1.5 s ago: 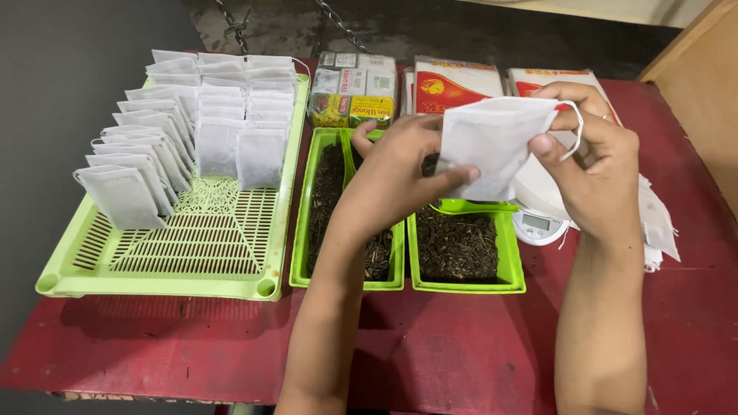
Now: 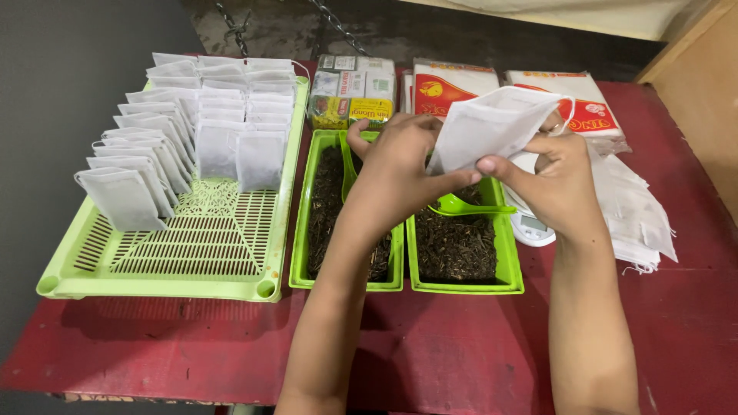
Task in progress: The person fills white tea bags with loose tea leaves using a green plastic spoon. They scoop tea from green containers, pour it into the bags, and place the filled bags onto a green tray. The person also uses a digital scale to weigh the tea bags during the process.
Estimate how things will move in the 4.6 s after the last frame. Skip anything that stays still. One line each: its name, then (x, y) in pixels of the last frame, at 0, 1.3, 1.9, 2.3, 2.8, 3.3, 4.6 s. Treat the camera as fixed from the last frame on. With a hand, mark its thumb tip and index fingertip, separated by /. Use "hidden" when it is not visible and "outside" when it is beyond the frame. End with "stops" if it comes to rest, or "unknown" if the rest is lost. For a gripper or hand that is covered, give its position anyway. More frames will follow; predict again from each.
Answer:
white drawstring tea bag: (491, 133) (454, 128) (499, 117) (577, 122) (574, 142) (564, 142) (557, 145)
left hand: (480, 178)/(456, 164) (420, 133)/(417, 133) (467, 120)/(461, 125) (545, 122)/(543, 122) (548, 139)/(545, 133) (535, 136)/(532, 129) (541, 122)/(527, 111)
right hand: (480, 159)/(484, 156) (475, 141)/(477, 136) (525, 128)/(526, 125) (597, 138)/(603, 134) (595, 159)/(595, 154) (593, 159)/(589, 154) (594, 152)/(595, 141)

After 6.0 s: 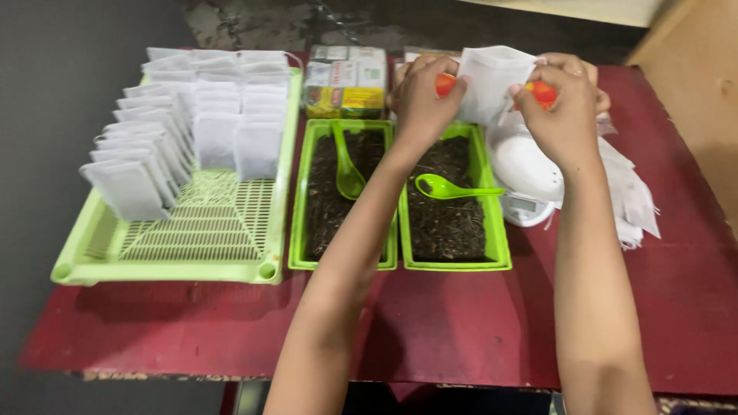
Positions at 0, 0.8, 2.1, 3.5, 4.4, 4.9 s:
white drawstring tea bag: (492, 84) (226, 110) (117, 203) (128, 214) stops
left hand: (464, 81)/(461, 82) (195, 107)/(195, 104) (85, 207)/(83, 193) (487, 107)/(486, 105) (619, 181)/(611, 174) (602, 181)/(600, 171)
right hand: (514, 88)/(524, 89) (252, 114)/(261, 117) (143, 204)/(139, 202) (507, 115)/(506, 105) (626, 173)/(636, 165) (616, 177)/(621, 177)

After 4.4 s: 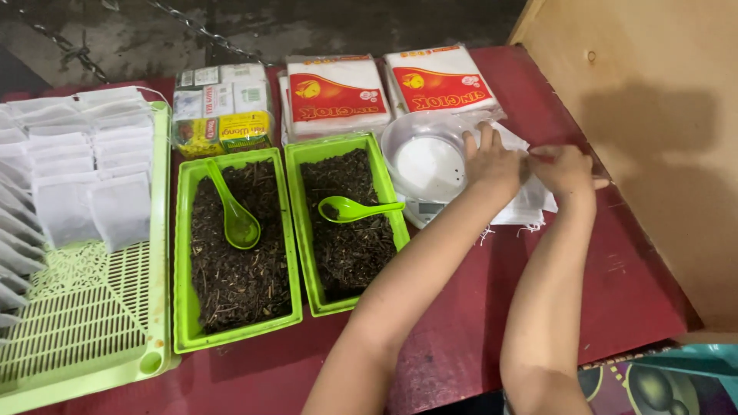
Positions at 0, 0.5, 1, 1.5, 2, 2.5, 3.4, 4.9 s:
white drawstring tea bag: (533, 173) (524, 173) (528, 135) (493, 112) (324, 158) (292, 164) (293, 178) (288, 204)
left hand: (516, 168)/(509, 160) (502, 169)/(500, 158) (531, 170)/(528, 147) (476, 149)/(475, 123) (314, 174)/(309, 164) (257, 177)/(258, 170) (254, 190)/(251, 180) (270, 180)/(272, 175)
right hand: (522, 157)/(530, 147) (516, 161)/(521, 159) (535, 141)/(536, 136) (496, 109)/(509, 76) (327, 192)/(316, 149) (327, 165)/(323, 160) (302, 173)/(297, 168) (278, 178)/(291, 177)

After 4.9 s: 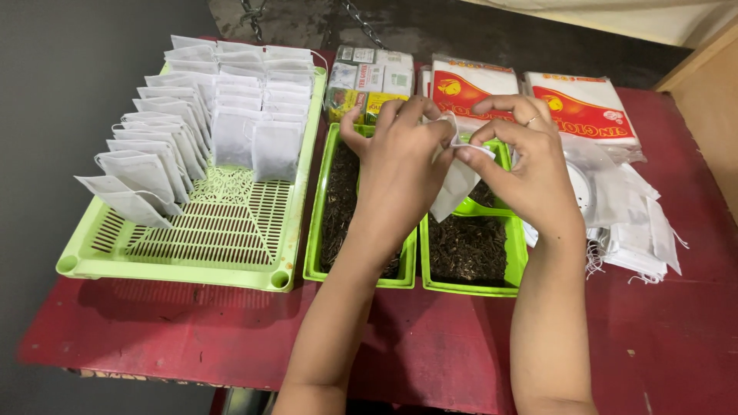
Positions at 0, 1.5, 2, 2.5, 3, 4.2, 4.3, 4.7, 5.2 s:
white drawstring tea bag: (457, 175) (459, 164) (459, 160) (454, 169) (464, 152) (477, 154) (475, 156) (484, 149) (466, 147)
left hand: (448, 150)/(450, 147) (430, 150)/(436, 144) (477, 167)/(448, 110) (456, 148)/(451, 139) (458, 128)/(451, 127) (481, 154)/(471, 120) (500, 183)/(473, 112) (451, 217)/(443, 126) (434, 169)/(440, 155)
right hand: (458, 150)/(469, 153) (494, 136)/(494, 136) (487, 135)/(486, 134) (478, 139)/(481, 135) (486, 137)/(490, 120) (498, 136)/(491, 123) (498, 140)/(491, 128) (514, 141)/(510, 122) (505, 175)/(504, 136)

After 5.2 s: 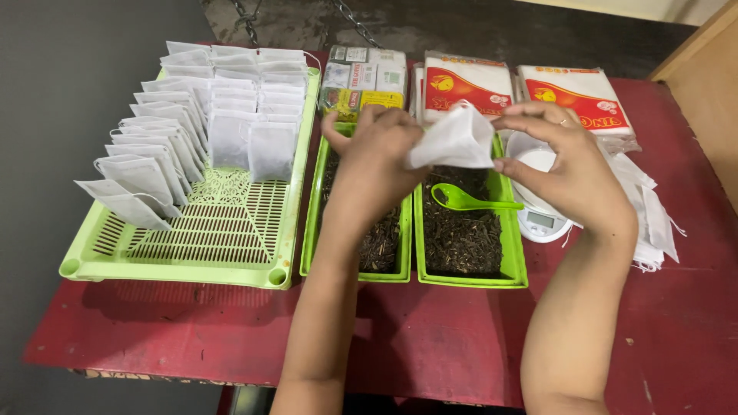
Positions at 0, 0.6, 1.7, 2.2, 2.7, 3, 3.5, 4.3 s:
green plastic spoon: (469, 202) (466, 201) (459, 181) (494, 139) (473, 186) (471, 202) (462, 180) (464, 180)
left hand: (425, 163)/(431, 150) (411, 163)/(409, 146) (409, 168)/(406, 151) (420, 162)/(408, 152) (421, 164)/(410, 156) (422, 171)/(410, 154) (419, 170)/(411, 155) (425, 176)/(411, 163)
right hand: (495, 167)/(493, 128) (490, 209)/(498, 193) (482, 167)/(484, 162) (496, 136)/(502, 136) (494, 179)/(506, 186) (495, 191)/(486, 189) (489, 170)/(488, 167) (491, 154)/(494, 153)

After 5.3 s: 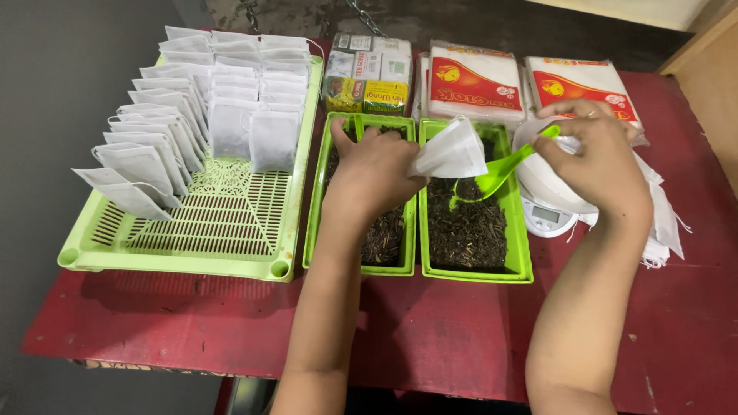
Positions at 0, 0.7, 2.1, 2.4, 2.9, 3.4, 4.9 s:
white drawstring tea bag: (452, 151) (456, 159) (462, 129) (469, 124) (477, 118) (478, 127) (494, 110)
green plastic spoon: (503, 167) (541, 131) (475, 173) (481, 199) stops
left hand: (420, 179)/(409, 176) (428, 190)/(414, 177) (434, 168)/(419, 155) (440, 158)/(430, 141) (449, 152)/(435, 141) (477, 173)/(462, 119) (475, 139)/(460, 143)
right hand: (538, 140)/(536, 139) (608, 105)/(604, 119) (495, 156)/(505, 155) (512, 181)/(517, 179) (496, 164)/(512, 138) (508, 124)/(521, 131) (487, 163)/(486, 141)

